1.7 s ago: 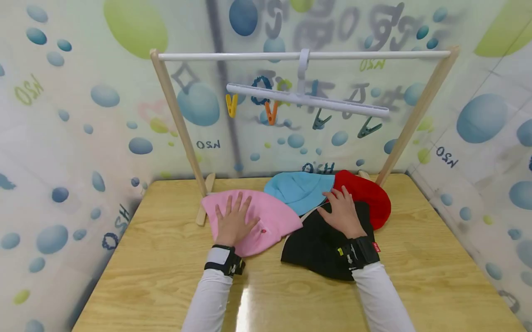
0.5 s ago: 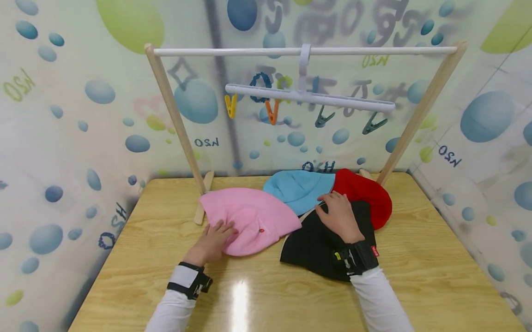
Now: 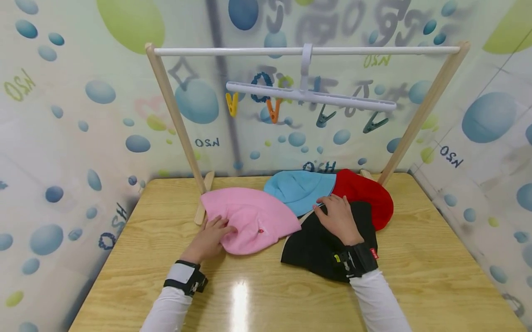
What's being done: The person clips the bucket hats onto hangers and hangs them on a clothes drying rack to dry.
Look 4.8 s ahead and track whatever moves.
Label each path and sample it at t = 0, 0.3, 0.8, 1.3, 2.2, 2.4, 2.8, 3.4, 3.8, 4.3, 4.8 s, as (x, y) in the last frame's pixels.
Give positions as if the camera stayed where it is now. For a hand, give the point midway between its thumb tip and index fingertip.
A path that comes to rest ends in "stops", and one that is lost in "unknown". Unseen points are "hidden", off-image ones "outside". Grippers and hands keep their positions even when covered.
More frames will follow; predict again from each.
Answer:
pink bucket hat: (250, 219) (251, 217) (253, 214) (257, 209) (252, 200) (250, 199) (246, 199) (238, 194) (233, 192) (228, 194) (226, 197)
left hand: (224, 236) (227, 233) (230, 227) (232, 216) (230, 191) (230, 189) (227, 185) (212, 178) (206, 177) (203, 181) (201, 183)
right hand: (311, 204) (312, 205) (312, 206) (308, 208) (300, 207) (298, 206) (295, 202) (286, 194) (275, 187) (261, 176) (250, 161)

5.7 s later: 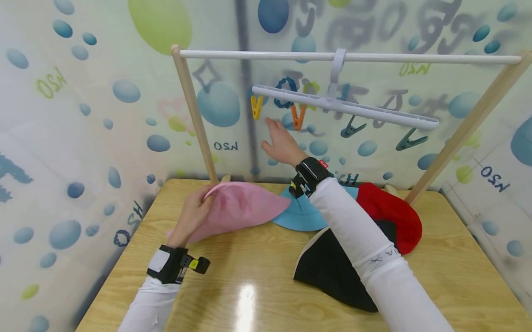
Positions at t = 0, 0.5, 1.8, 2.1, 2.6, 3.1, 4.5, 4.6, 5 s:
pink bucket hat: (238, 207) (236, 206) (239, 207) (237, 203) (237, 195) (242, 186) (244, 181) stops
left hand: (212, 193) (212, 194) (217, 188) (218, 184) (219, 172) (225, 161) (228, 154) stops
right hand: (260, 129) (256, 121) (246, 110) (242, 113) (240, 113) (238, 116) (237, 121) stops

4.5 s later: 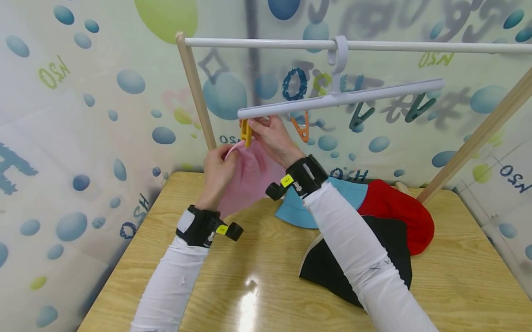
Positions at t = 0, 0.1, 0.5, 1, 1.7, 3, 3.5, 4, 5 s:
pink bucket hat: (250, 177) (250, 177) (249, 176) (248, 176) (235, 177) (235, 183) (237, 184) stops
white hanger with colored clips: (336, 99) (336, 99) (336, 97) (329, 92) (303, 89) (293, 85) stops
left hand: (234, 148) (234, 149) (233, 150) (229, 151) (214, 156) (219, 161) (220, 158) (241, 169) (270, 202)
right hand: (244, 115) (245, 115) (244, 118) (250, 122) (263, 142) (287, 152) (294, 154) (303, 156) (348, 167)

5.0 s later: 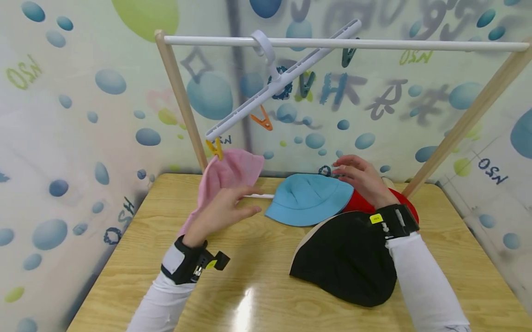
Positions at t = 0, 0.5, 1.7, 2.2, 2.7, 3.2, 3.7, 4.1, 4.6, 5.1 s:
black bucket hat: (348, 257) (348, 257) (348, 257) (352, 251) (349, 252) (338, 254) (336, 254) stops
left hand: (257, 202) (268, 213) (308, 256) (318, 278) (311, 282) (308, 276) (308, 276) (317, 289) (322, 288) (321, 281)
right hand: (335, 164) (364, 175) (420, 233) (425, 241) (424, 243) (422, 246) (417, 246) (415, 245) (408, 245) (408, 245)

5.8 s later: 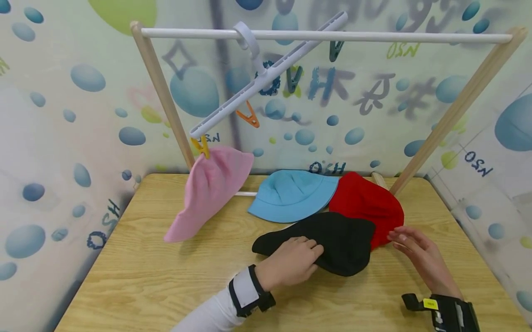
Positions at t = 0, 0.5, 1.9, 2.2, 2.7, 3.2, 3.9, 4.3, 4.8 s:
black bucket hat: (324, 242) (322, 233) (278, 216) (274, 210) (263, 203) (253, 198) (239, 193) (235, 192) (235, 193)
left hand: (315, 260) (309, 240) (275, 196) (267, 190) (255, 182) (243, 179) (227, 174) (223, 175) (222, 177)
right hand: (392, 233) (392, 232) (375, 225) (368, 217) (349, 199) (330, 185) (298, 166) (278, 151) (251, 119)

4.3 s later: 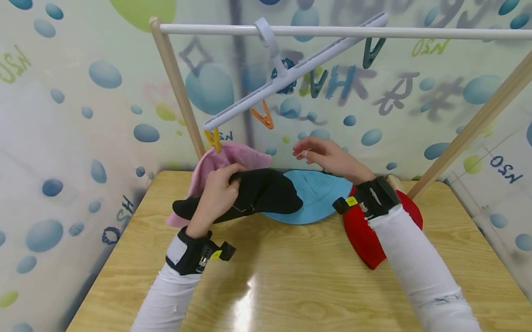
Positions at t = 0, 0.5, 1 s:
right hand: (294, 151) (268, 118) (258, 106)

